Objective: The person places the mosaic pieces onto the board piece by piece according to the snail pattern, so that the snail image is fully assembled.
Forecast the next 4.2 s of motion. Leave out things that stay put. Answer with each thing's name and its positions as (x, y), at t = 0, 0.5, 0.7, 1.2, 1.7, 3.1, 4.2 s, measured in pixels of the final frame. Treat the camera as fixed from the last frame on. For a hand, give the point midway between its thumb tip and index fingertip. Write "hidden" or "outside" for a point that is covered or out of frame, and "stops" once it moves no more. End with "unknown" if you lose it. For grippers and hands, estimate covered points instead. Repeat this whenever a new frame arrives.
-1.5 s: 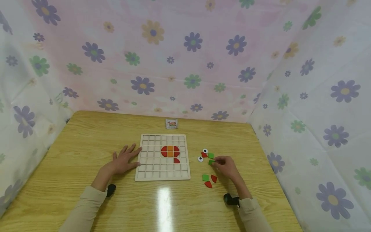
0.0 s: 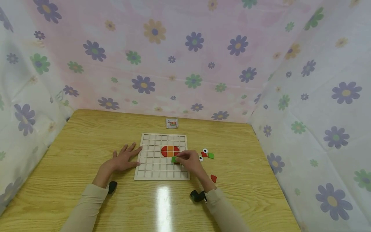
right hand: (179, 159) (175, 159) (175, 159) (174, 160) (174, 160) (215, 156) (215, 157)

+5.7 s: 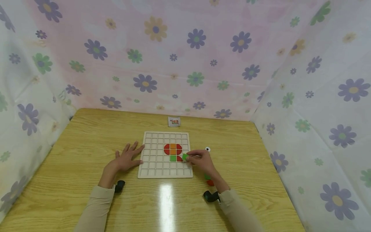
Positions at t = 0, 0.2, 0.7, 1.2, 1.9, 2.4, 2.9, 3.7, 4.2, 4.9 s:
green square tile: (185, 157) (179, 158) (170, 159) (167, 158) stops
right hand: (190, 157) (184, 159) (175, 158) (171, 157) stops

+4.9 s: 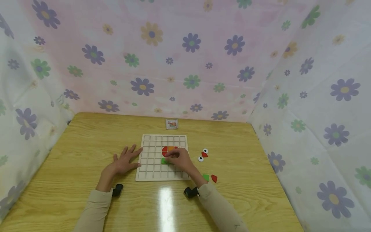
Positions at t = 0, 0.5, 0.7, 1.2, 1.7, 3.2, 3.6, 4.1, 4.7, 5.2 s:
red quarter-circle tile: (214, 179) (214, 179) (214, 178) (214, 178) (214, 178) (212, 176) (203, 172) (183, 170) (168, 166) (162, 165)
right hand: (168, 159) (182, 161) (191, 163) (213, 173) (219, 180) (216, 177) (207, 172) (188, 171) (172, 167) (166, 165)

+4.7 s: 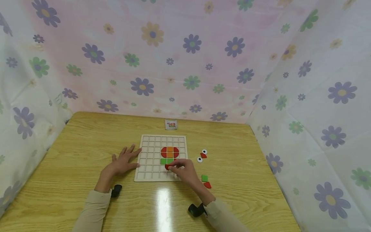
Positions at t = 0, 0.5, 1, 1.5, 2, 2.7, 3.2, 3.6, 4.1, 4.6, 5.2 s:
red quarter-circle tile: (168, 167) (161, 166) (156, 162) stops
right hand: (171, 167) (165, 166) (161, 162) (161, 161) (161, 161) (160, 161) (162, 159) (175, 160) (197, 167) (208, 174) (208, 178)

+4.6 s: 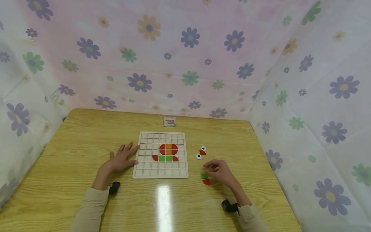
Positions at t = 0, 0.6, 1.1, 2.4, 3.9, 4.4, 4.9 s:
green square tile: (203, 175) (204, 175) (203, 174) (185, 164) (156, 152) stops
right hand: (207, 171) (207, 176) (206, 176) (190, 165) (159, 150) stops

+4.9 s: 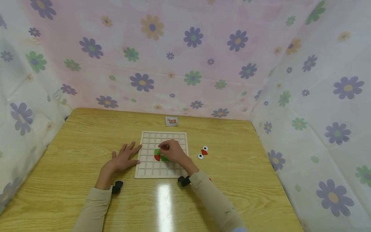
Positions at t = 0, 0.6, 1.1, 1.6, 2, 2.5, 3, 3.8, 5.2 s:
red quarter-circle tile: (204, 152) (204, 152) (204, 152) (204, 152) (203, 152) (202, 152) (203, 151) (195, 148) (162, 146)
right hand: (161, 149) (182, 157) (209, 162) (211, 155) (207, 153) (206, 153) (207, 152) (199, 148) (164, 145)

